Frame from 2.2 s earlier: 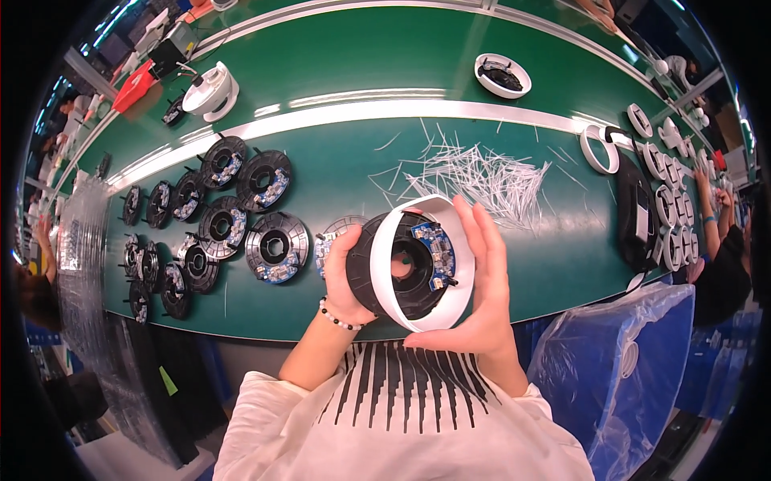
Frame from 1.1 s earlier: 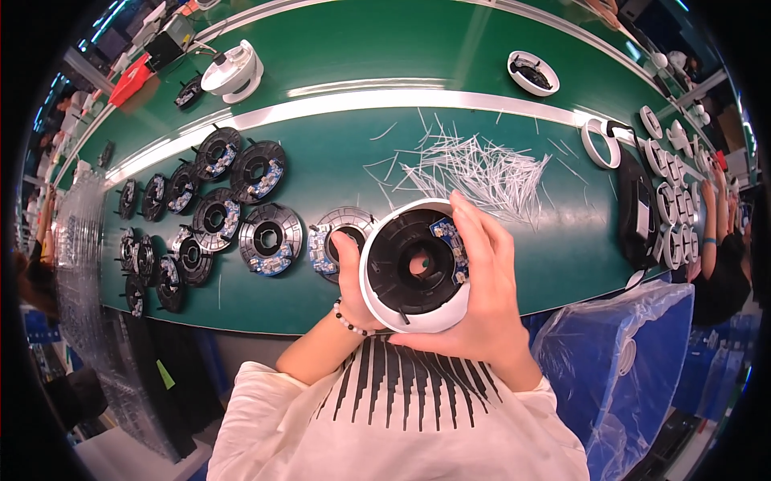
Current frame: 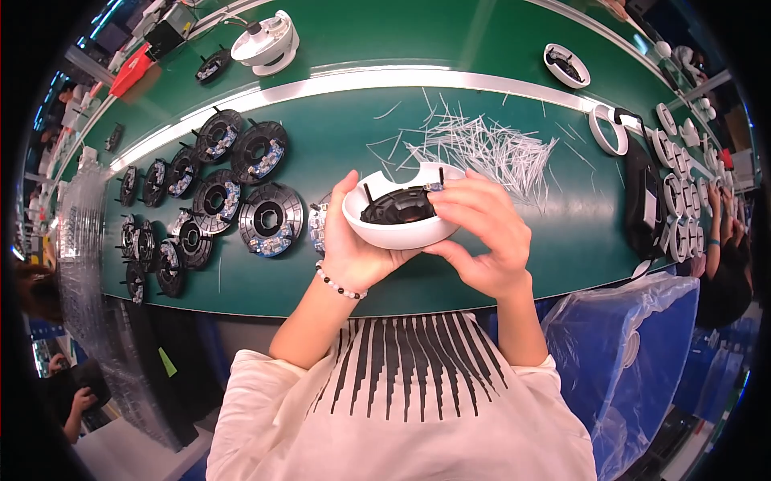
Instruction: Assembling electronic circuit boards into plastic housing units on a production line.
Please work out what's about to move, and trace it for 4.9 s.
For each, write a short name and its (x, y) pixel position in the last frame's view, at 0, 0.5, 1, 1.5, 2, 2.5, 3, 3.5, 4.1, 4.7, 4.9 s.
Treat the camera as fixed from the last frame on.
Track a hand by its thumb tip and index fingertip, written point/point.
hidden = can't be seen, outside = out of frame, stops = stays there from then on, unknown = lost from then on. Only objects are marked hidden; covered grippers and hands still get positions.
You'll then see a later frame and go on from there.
black disc with circuit board: (401, 206) (383, 178) (431, 56) (590, 74) stops
white plastic housing ring: (404, 210) (385, 179) (430, 56) (590, 74) stops
black disc with circuit board: (213, 66) (213, 66) (213, 66) (213, 66) (213, 66) (247, 46) (197, 34) (394, 195) (381, 214) (398, 207) (397, 202)
white plastic housing ring: (608, 130) (608, 130) (607, 131) (627, 123) (481, 249) (490, 238) (501, 224) (439, 198) (403, 210) (400, 209) (398, 203)
left hand: (348, 172)/(414, 174) (361, 149)/(408, 161) (420, 36)/(417, 41) (328, 68)/(327, 59) (255, 52)/(251, 44) (292, 43)/(270, 36) (288, 51)/(277, 40) (358, 189)/(366, 147) (338, 160)/(399, 158) (357, 158)/(414, 158) (322, 150)/(417, 151)
right hand: (424, 248)/(439, 206) (485, 245)/(511, 194) (591, 149)/(609, 134) (617, 131)/(620, 131) (474, 311)/(480, 285) (460, 292)/(516, 212) (469, 274)/(547, 183) (408, 273)/(514, 144) (385, 274)/(466, 138) (392, 272)/(434, 149) (388, 259)/(442, 135)

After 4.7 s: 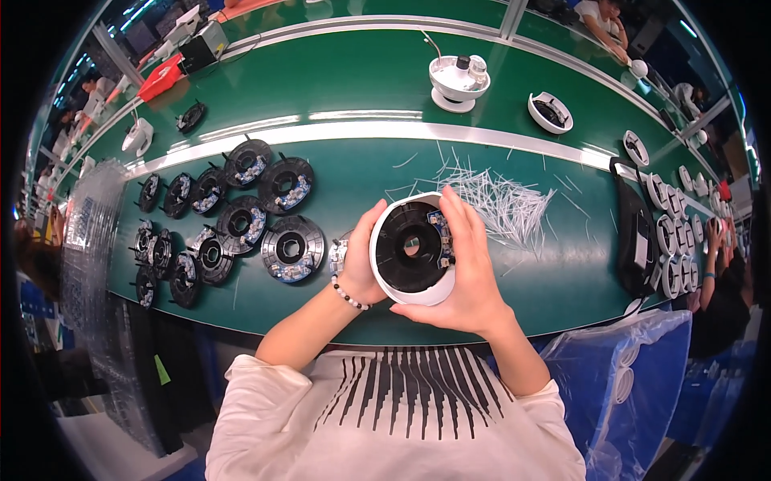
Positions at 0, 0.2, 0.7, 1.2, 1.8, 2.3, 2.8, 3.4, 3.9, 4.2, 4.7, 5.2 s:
black disc with circuit board: (413, 247) (413, 242) (408, 237) (413, 223) (418, 216) (384, 81) (452, 83) stops
white plastic housing ring: (414, 249) (413, 243) (407, 241) (416, 223) (415, 217) (382, 80) (452, 83) stops
stack of white housing rings: hidden hidden hidden hidden hidden hidden (556, 405) (551, 407) hidden hidden hidden (647, 313)
left hand: (380, 201)/(429, 205) (351, 191)/(432, 200) (373, 220)/(416, 204) (372, 180)/(416, 183) (384, 172)/(423, 185) (337, 67)/(350, 70) (319, 46)/(320, 41) (281, 104)/(279, 90) (277, 113)/(275, 95) (288, 118)/(279, 96) (262, 168)/(248, 147) (404, 258)/(397, 218)
right hand: (404, 303)/(448, 199) (401, 291)/(455, 188) (382, 279)/(453, 196) (420, 267)/(429, 239) (454, 282)/(508, 212) (598, 394)/(623, 390) (566, 414)/(583, 399) (552, 404)/(565, 403) (545, 420)/(545, 408) (547, 405)/(546, 392) (594, 428)/(603, 413) (647, 342)/(652, 329)

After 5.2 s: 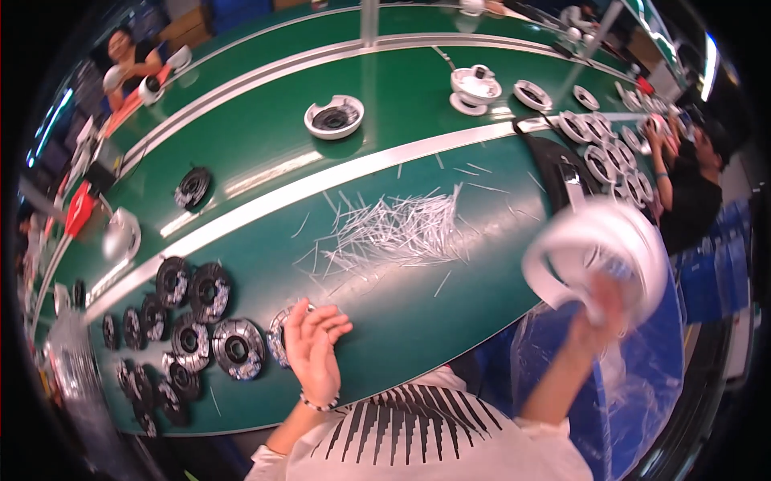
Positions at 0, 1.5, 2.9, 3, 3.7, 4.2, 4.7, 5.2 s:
black disc with circuit board: (193, 188) (215, 172) (243, 257) (244, 252) (250, 277) stops
stack of white housing rings: (596, 265) (518, 142) stops
stack of white housing rings: hidden hidden (653, 318) (668, 318) (545, 199) (544, 197) (538, 190) (538, 190)
stack of white housing rings: (616, 317) (616, 317) (616, 317) (616, 317) (616, 317) (616, 317) (616, 317) (600, 321)
left hand: (320, 335)/(299, 300) (220, 186)/(218, 170) (252, 274)/(247, 252) (255, 273)/(249, 242) (237, 349)/(227, 323) (309, 388)/(309, 362) (368, 374)/(370, 372) (383, 372)/(386, 369)
right hand: (609, 291)/(610, 274) (604, 359)/(632, 346) (627, 339)/(638, 326) (645, 333)/(658, 317) (559, 213)/(554, 213) (562, 209)/(570, 232) (642, 320)/(655, 305) (571, 329)/(584, 323)

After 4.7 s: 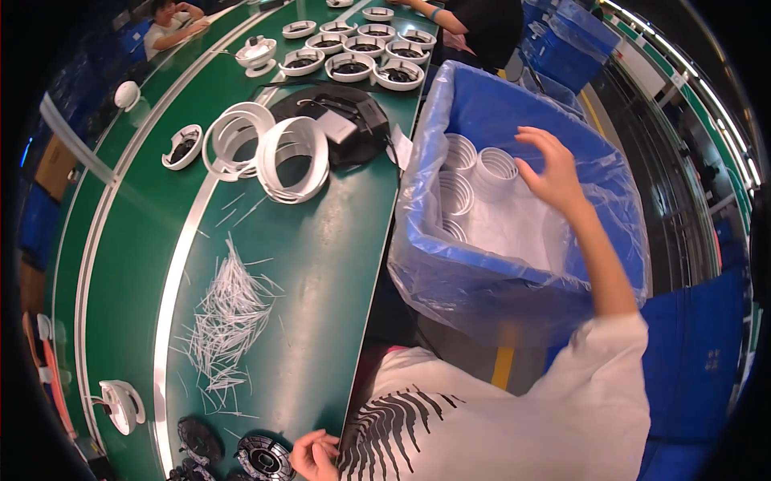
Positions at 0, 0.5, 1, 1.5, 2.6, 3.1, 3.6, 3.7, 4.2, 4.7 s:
stack of white housing rings: (495, 171) (498, 179) (511, 183) (383, 321) (368, 183) stops
stack of white housing rings: (452, 232) (452, 232) (452, 232) hidden hidden (460, 232) (480, 213) (485, 208) (521, 175) (210, 191)
left hand: (312, 439)/(316, 432) (331, 419)/(332, 413) (320, 420)/(316, 412) (328, 418)/(319, 405) (330, 421)/(321, 408) (325, 421)/(318, 411) (333, 415)/(329, 405) (336, 420)/(329, 410) (337, 415)/(331, 404) (344, 413)/(336, 402)
right hand: (521, 164)/(523, 138) (477, 211)/(485, 194) (503, 204)/(502, 174) (412, 309)/(416, 267) (386, 303)/(374, 256) (456, 256)/(452, 243) (467, 268)/(454, 249) (541, 266)/(527, 251) (510, 208)/(513, 169) (227, 183)/(228, 183)

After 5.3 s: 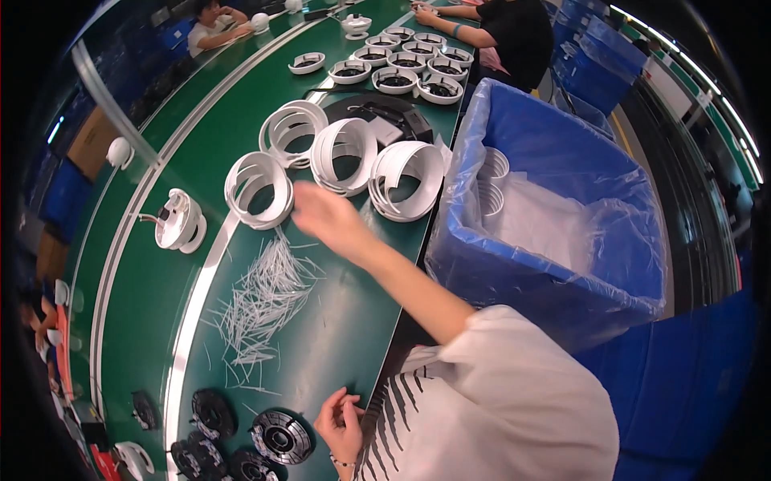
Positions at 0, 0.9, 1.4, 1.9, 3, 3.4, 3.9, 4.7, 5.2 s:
stack of white housing rings: (488, 198) (489, 211) (512, 176) (321, 205) (302, 212) stops
stack of white housing rings: (493, 164) (493, 164) hidden hidden hidden hidden (526, 102) (380, 244) (376, 248)
black disc with circuit board: (145, 410) (145, 410) (145, 410) (145, 410) (145, 410) (145, 410) (157, 330) (174, 299) (167, 311)
left hand: (348, 402)/(342, 390) (338, 402)/(333, 393) (350, 397)/(348, 388) (357, 396)/(352, 386) (352, 394)/(348, 385) (355, 415)/(351, 402) (149, 302)/(143, 297) (167, 291)/(153, 291) (170, 308)/(156, 306)
right hand: (295, 221)/(292, 188) (479, 246)/(477, 238) (537, 189)/(554, 168) (347, 194)/(343, 196) (489, 190)/(478, 174) (490, 192)/(481, 174) (543, 123)/(549, 94) (408, 247)/(425, 223) (434, 479)/(396, 471)

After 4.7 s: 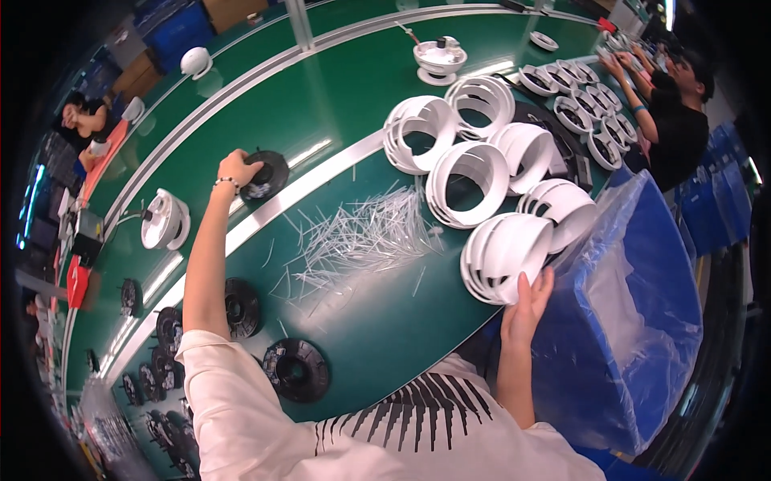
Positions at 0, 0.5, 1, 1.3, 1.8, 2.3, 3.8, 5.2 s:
black disc with circuit board: (263, 176) (268, 192) (333, 387) (332, 453) (377, 468) (362, 421) (361, 373) (346, 334)
black disc with circuit board: (129, 297) (129, 297) (129, 297) (129, 297) (129, 297) (129, 297) (129, 297) (224, 203)
left hand: (260, 165)/(244, 156) (270, 188)/(255, 176) (324, 356)/(304, 355) (322, 425)/(301, 425) (356, 445)/(364, 425) (338, 414)/(328, 403) (355, 384)/(346, 359) (215, 195)/(200, 181)
right hand: (525, 275)/(544, 262) outside/(427, 469) outside outside (420, 444)/(413, 443) (387, 390)/(385, 381) (563, 236)/(547, 207) (449, 315)/(443, 293)

